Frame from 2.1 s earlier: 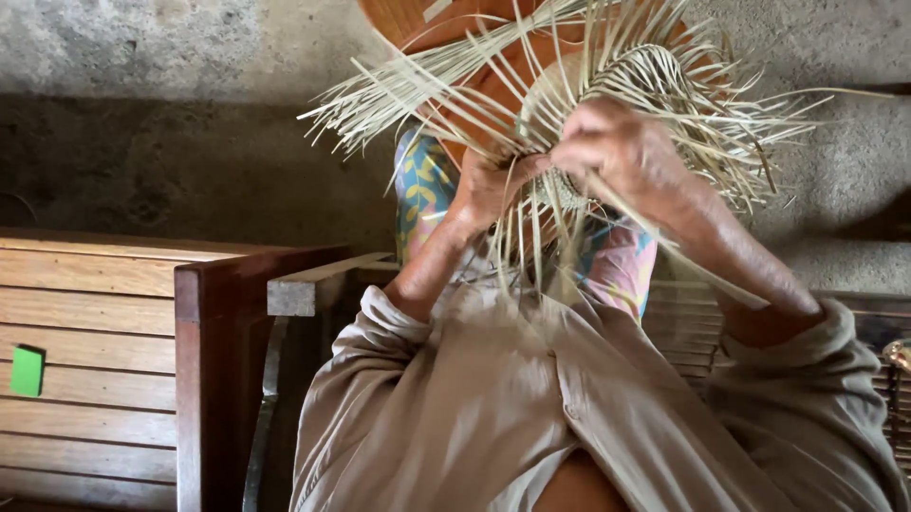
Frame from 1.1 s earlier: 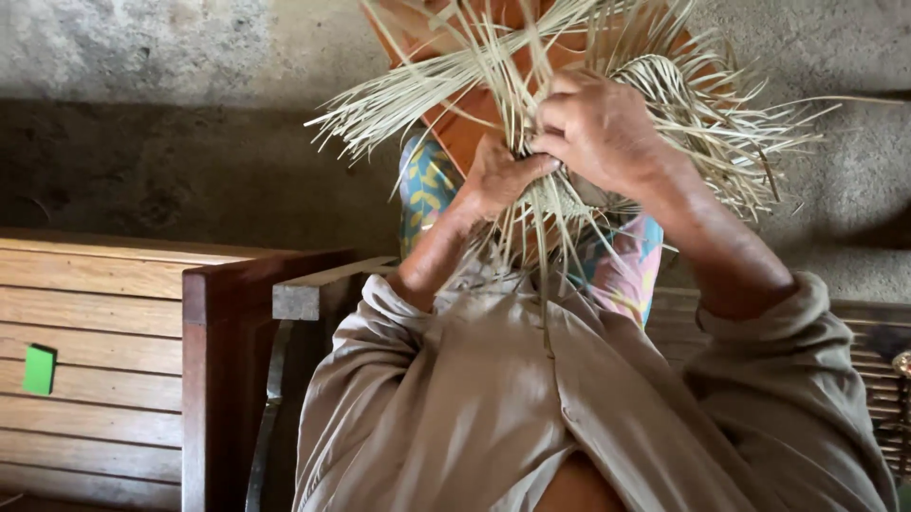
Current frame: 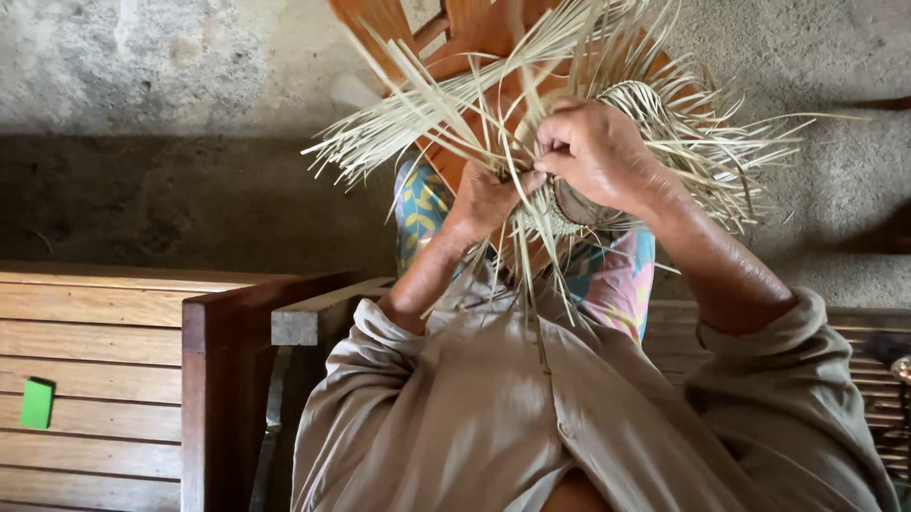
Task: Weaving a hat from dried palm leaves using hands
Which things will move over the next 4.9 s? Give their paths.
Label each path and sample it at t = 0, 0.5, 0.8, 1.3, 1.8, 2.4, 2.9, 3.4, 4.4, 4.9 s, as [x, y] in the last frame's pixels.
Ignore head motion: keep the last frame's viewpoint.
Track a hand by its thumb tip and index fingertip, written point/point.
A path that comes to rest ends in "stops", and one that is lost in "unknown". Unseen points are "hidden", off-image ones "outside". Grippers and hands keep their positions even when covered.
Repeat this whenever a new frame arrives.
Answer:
left hand: [547, 174]/[548, 163] [550, 177]/[545, 162] [550, 181]/[542, 168] [528, 198]/[529, 184] [550, 171]/[549, 165] [522, 202]/[516, 186] [502, 205]/[499, 182] [501, 219]/[502, 209] [484, 216]/[486, 226] [506, 208]/[494, 220]
right hand: [539, 159]/[549, 155] [575, 215]/[575, 217] [575, 181]/[591, 179] [529, 189]/[505, 200] [533, 193]/[534, 155] [438, 279]/[458, 274] [513, 233]/[511, 216] [521, 209]/[529, 238] [484, 200]/[505, 207] [505, 183]/[495, 190]

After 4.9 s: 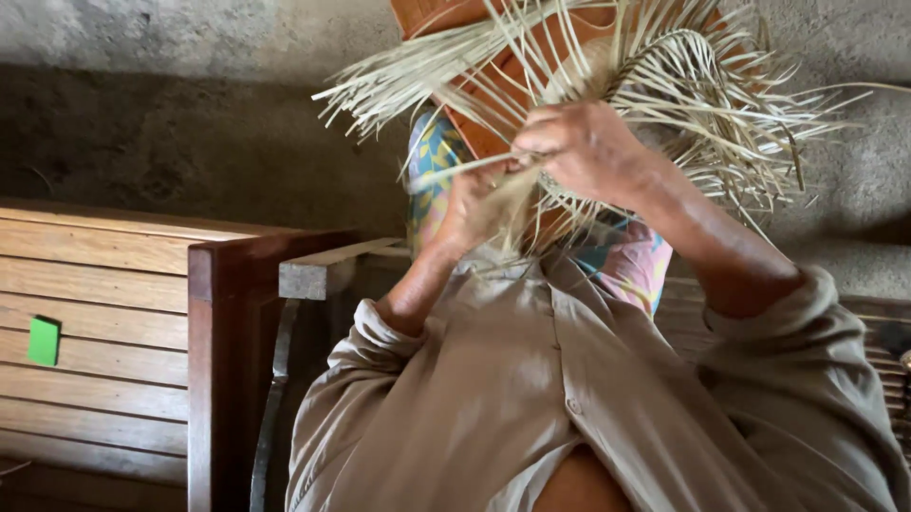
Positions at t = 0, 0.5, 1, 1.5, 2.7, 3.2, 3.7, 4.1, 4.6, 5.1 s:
left hand: [535, 175]/[521, 186] [528, 168]/[517, 194] [531, 167]/[525, 184] [557, 153]/[549, 167] [556, 155]/[547, 167] [554, 147]/[538, 174] [570, 141]/[574, 117] [588, 135]/[586, 128] [569, 143]/[567, 148] [585, 135]/[589, 108]
right hand: [536, 147]/[525, 155] [536, 148]/[536, 161] [557, 163]/[564, 178] [554, 163]/[573, 178] [565, 159]/[572, 171] [550, 148]/[555, 147] [550, 128]/[568, 125] [581, 152]/[585, 163] [567, 121]/[565, 124] [561, 107]/[574, 117]

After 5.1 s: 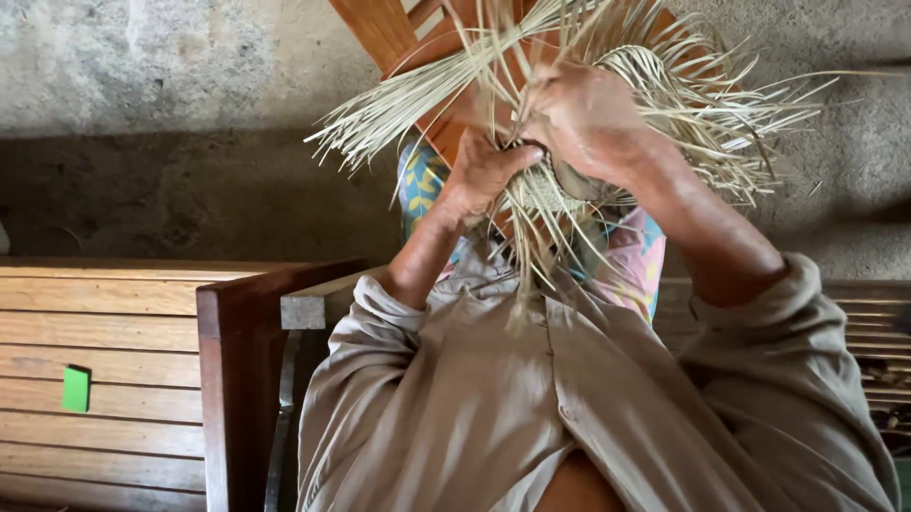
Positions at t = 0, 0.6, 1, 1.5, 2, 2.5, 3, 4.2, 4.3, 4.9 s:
left hand: [543, 149]/[545, 124] [546, 154]/[510, 134] [540, 151]/[541, 130] [549, 145]/[550, 122] [545, 140]/[544, 130] [545, 144]/[540, 131] [524, 157]/[514, 180] [562, 141]/[550, 133] [556, 156]/[538, 144] [549, 139]/[532, 135]
right hand: [522, 125]/[535, 133] [533, 116]/[543, 120] [532, 139]/[533, 126] [527, 108]/[525, 105] [539, 130]/[540, 127] [558, 120]/[559, 125] [534, 135]/[549, 128] [566, 172]/[561, 133] [587, 152]/[588, 107] [564, 105]/[577, 171]

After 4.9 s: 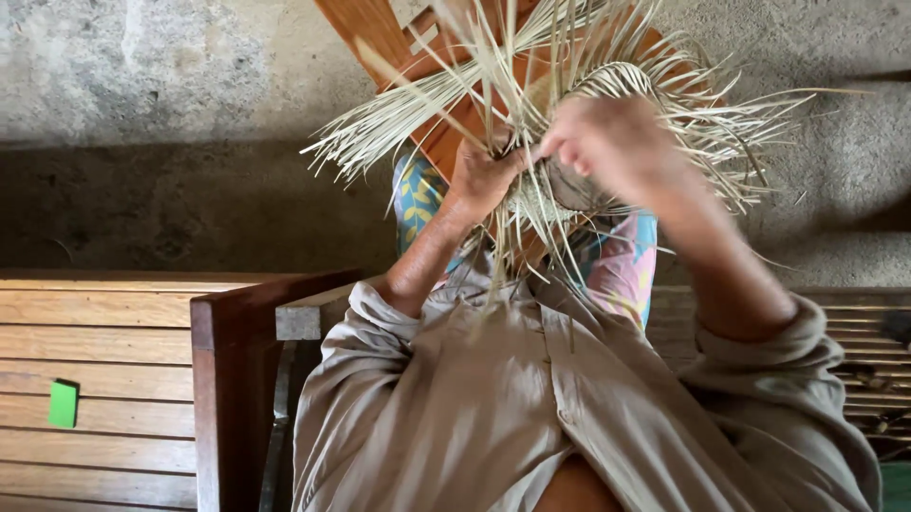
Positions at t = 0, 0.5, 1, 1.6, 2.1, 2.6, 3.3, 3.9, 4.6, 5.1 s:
bundle of dried palm strips: [434, 88] [434, 88] [434, 88] [434, 88] [434, 88] [434, 88] [466, 52] [459, 45] [464, 51] [420, 87]
single dried palm strip: hidden hidden hidden hidden hidden hidden hidden hidden outside [688, 104]
left hand: [543, 148]/[526, 144] [525, 110]/[503, 114] [518, 176]/[508, 155] [533, 166]/[506, 127] [527, 163]/[512, 145] [389, 52]/[395, 61] [483, 43]/[471, 25] [465, 45]/[461, 24] [482, 38]/[479, 26] [387, 125]/[382, 128]
right hand: [557, 115]/[571, 179] [470, 295]/[498, 278] [502, 267]/[527, 268] [612, 137]/[616, 159] [612, 133]/[610, 157] [615, 142]/[617, 163] [639, 148]/[640, 148] outside outside [764, 201]/[749, 165]

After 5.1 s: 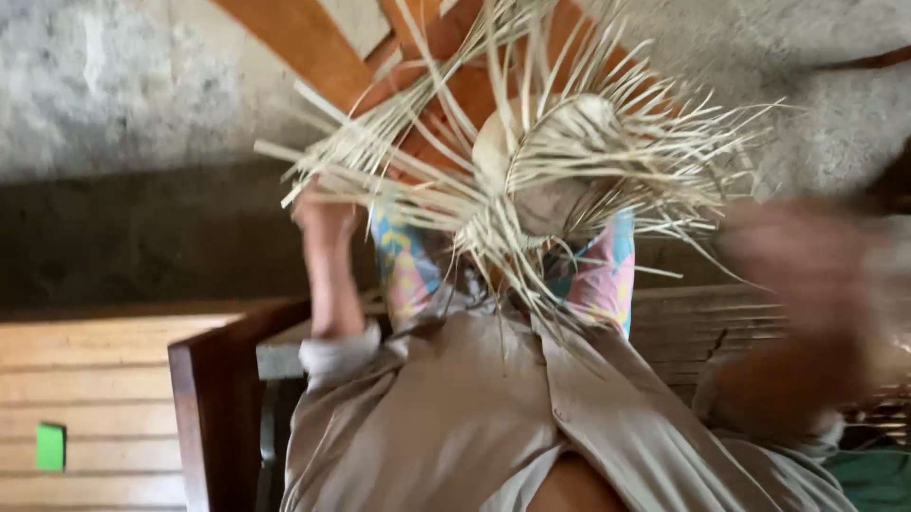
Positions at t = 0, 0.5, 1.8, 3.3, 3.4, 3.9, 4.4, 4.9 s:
single dried palm strip: [654, 154] [521, 313] [547, 285] [552, 235] [532, 259] [566, 236] [510, 269] [448, 233]
left hand: [359, 169]/[355, 170] [505, 327]/[519, 305] [348, 272]/[347, 274] [371, 302]/[373, 305] [432, 297]/[436, 302] [334, 265]/[337, 276] [425, 285]/[430, 302] [432, 234]/[435, 237]
right hand: [737, 240]/[719, 206] [536, 325]/[529, 315] [762, 224]/[744, 223] [764, 138]/[771, 122] [622, 220]/[625, 200] [762, 205]/[756, 205] [588, 282]/[571, 261] [477, 240]/[467, 237]

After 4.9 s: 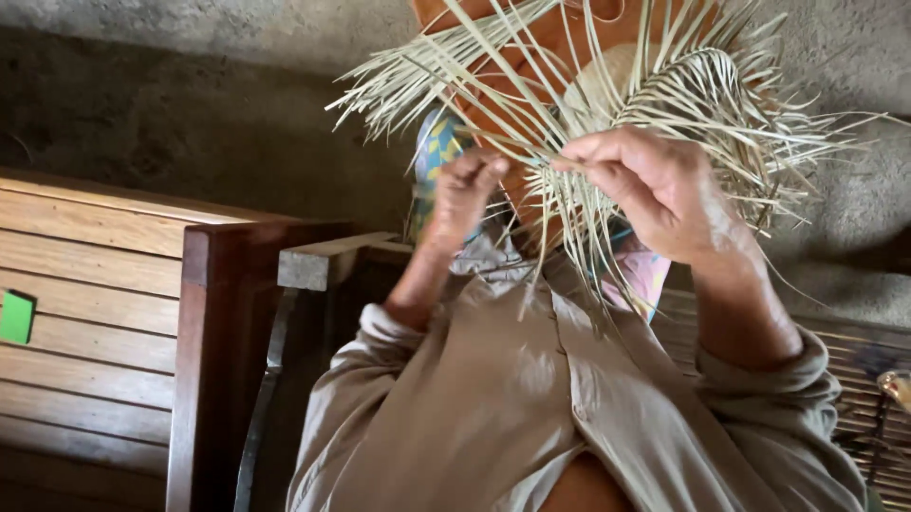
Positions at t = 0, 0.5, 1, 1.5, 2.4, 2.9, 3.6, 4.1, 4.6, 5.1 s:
single dried palm strip: [534, 161] [485, 200] [542, 217] [534, 248] [535, 184] [510, 188] [541, 164] hidden hidden hidden
left hand: [500, 166]/[501, 170] [484, 214]/[493, 208] [551, 181]/[541, 182] [529, 173]/[528, 178] [519, 201]/[500, 201] [466, 224]/[449, 238] [534, 175]/[535, 167] [530, 178]/[533, 174] [531, 174]/[533, 173] [539, 179]/[539, 180]
right hand: [595, 161]/[576, 160] [514, 204]/[516, 206] [570, 235]/[568, 230] [584, 248]/[567, 244] [560, 151]/[571, 160] [560, 159]/[563, 154] [561, 160]/[561, 156] [625, 139]/[633, 143] [584, 183]/[608, 153] [542, 163]/[542, 168]

